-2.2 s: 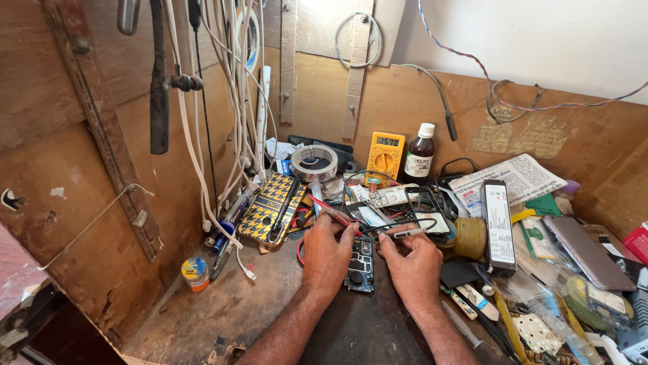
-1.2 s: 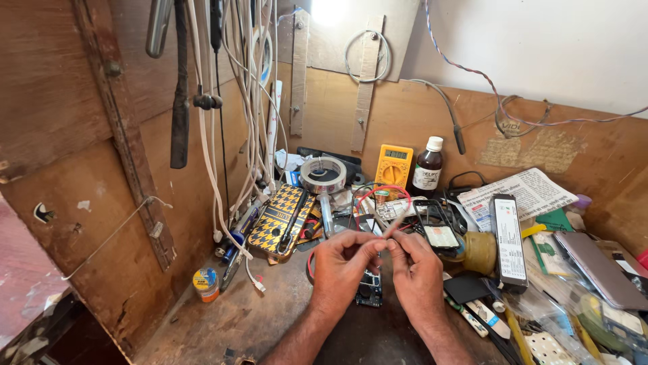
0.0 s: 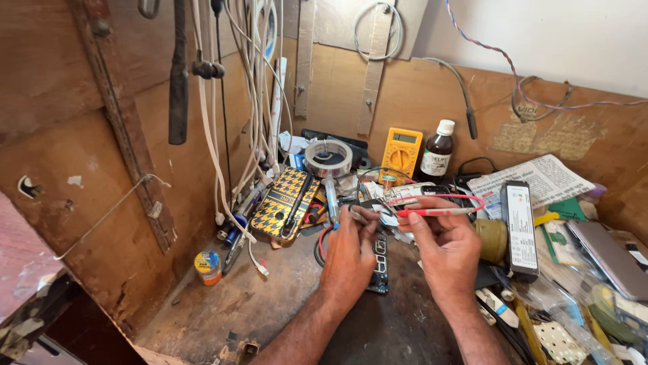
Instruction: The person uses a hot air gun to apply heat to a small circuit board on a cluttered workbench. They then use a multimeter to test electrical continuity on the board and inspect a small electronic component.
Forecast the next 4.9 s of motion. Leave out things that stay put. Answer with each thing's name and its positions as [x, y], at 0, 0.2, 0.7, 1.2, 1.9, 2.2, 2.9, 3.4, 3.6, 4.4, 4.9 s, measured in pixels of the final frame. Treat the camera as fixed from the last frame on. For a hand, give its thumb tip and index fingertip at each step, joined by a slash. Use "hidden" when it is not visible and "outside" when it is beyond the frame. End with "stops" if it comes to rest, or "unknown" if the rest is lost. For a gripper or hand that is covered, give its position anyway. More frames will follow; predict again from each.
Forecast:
red multimeter probe: [429, 213] [431, 216] [430, 222] [424, 228] stops
left hand: [371, 225]/[367, 215] [368, 223]/[362, 213] [358, 218]/[357, 213] [364, 217]/[360, 218] stops
right hand: [415, 216]/[417, 204] [410, 218]/[410, 211] [414, 223]/[411, 221] [406, 230]/[405, 229] stops

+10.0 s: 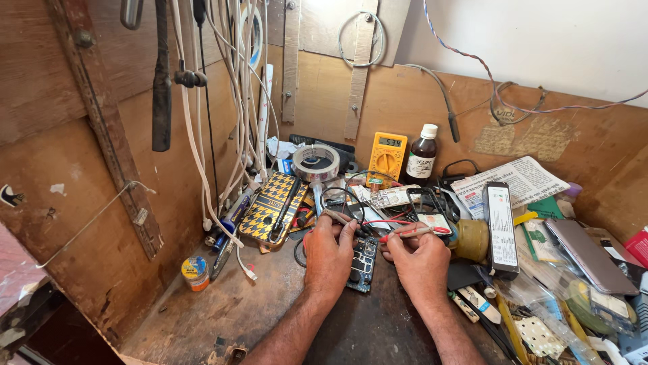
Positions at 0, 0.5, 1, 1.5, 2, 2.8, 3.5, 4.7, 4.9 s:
red multimeter probe: [413, 233] [413, 234] [414, 233] [416, 231] [360, 218] [303, 213] stops
black multimeter probe: [338, 217] [338, 218] [338, 218] [338, 218] [352, 213] [297, 215] stops
phone circuit board with screen and keypad: [361, 264] [361, 264] [361, 264] [361, 264] [361, 264] [361, 264] [365, 243] [351, 231] [352, 231]
left hand: [353, 222]/[348, 224] [352, 222]/[348, 224] [352, 221]/[347, 224] [353, 222]/[346, 222] [367, 225]/[360, 226] [354, 239]/[350, 222] [369, 249]/[341, 221] [338, 226]/[348, 213] [339, 226]/[346, 212]
right hand: [392, 236]/[391, 236] [391, 235]/[391, 235] [391, 236]/[392, 235] [392, 232]/[396, 229] [370, 243]/[367, 232] [406, 233]/[405, 227] [412, 231]/[413, 225] [348, 265]/[372, 228] [346, 268]/[368, 227]

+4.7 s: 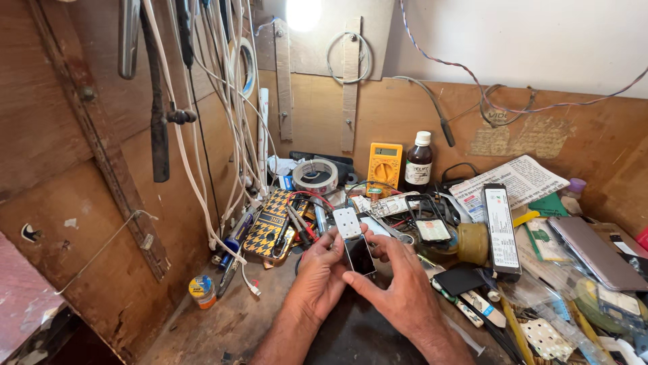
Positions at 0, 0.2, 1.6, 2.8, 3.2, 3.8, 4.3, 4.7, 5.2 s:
phone circuit board with screen and keypad: [353, 241] [354, 241] [365, 236] [363, 238] [364, 239] [369, 243] [371, 245] [368, 247] [366, 247]
flat black phone battery: [457, 277] [457, 277] hidden [408, 242] [389, 238] [373, 243] [372, 245] stops
left hand: [341, 237]/[351, 224] [343, 237]/[350, 223] [355, 232]/[375, 235] [349, 231]/[372, 235] [349, 229]/[370, 236] [353, 231]/[375, 236] [356, 232]/[378, 239] stops
right hand: [352, 275]/[373, 236] [351, 277]/[370, 236] [443, 270]/[469, 264] [426, 245]/[427, 231] [406, 235]/[401, 227] [392, 233]/[385, 222] [388, 236]/[386, 225] [375, 250]/[379, 228] [369, 268]/[374, 229]

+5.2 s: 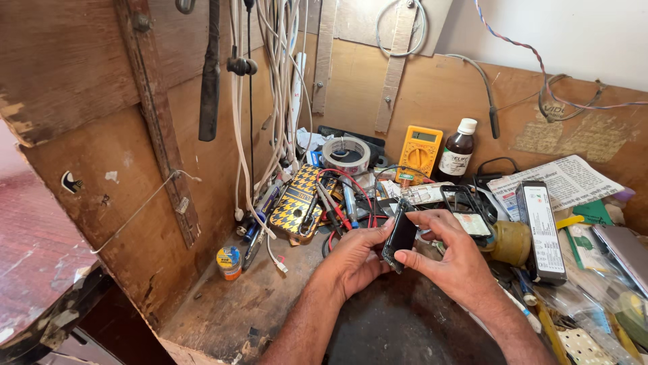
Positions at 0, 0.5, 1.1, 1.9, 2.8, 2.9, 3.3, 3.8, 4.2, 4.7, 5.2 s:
phone circuit board with screen and keypad: [397, 235] [398, 237] [401, 236] [437, 227] [417, 226] [417, 226] [415, 227] [434, 226] [431, 227] [426, 229] [425, 229]
left hand: [389, 219]/[401, 227] [391, 220]/[404, 228] [391, 214]/[405, 232] [406, 231]/[397, 207] [415, 232]/[417, 232] [413, 230]/[419, 231] [410, 225]/[423, 233] [410, 222]/[407, 204] [428, 212]/[438, 209] [423, 217]/[432, 213] [424, 218]/[432, 213]
right hand: [399, 258]/[407, 218] [400, 261]/[407, 219] [407, 245]/[413, 219] [472, 222]/[449, 210] [448, 229]/[423, 219] [447, 229]/[422, 217] [444, 228]/[425, 220] [467, 220]/[442, 211] [465, 218]/[438, 213] [460, 219]/[433, 214] [457, 219]/[433, 216]

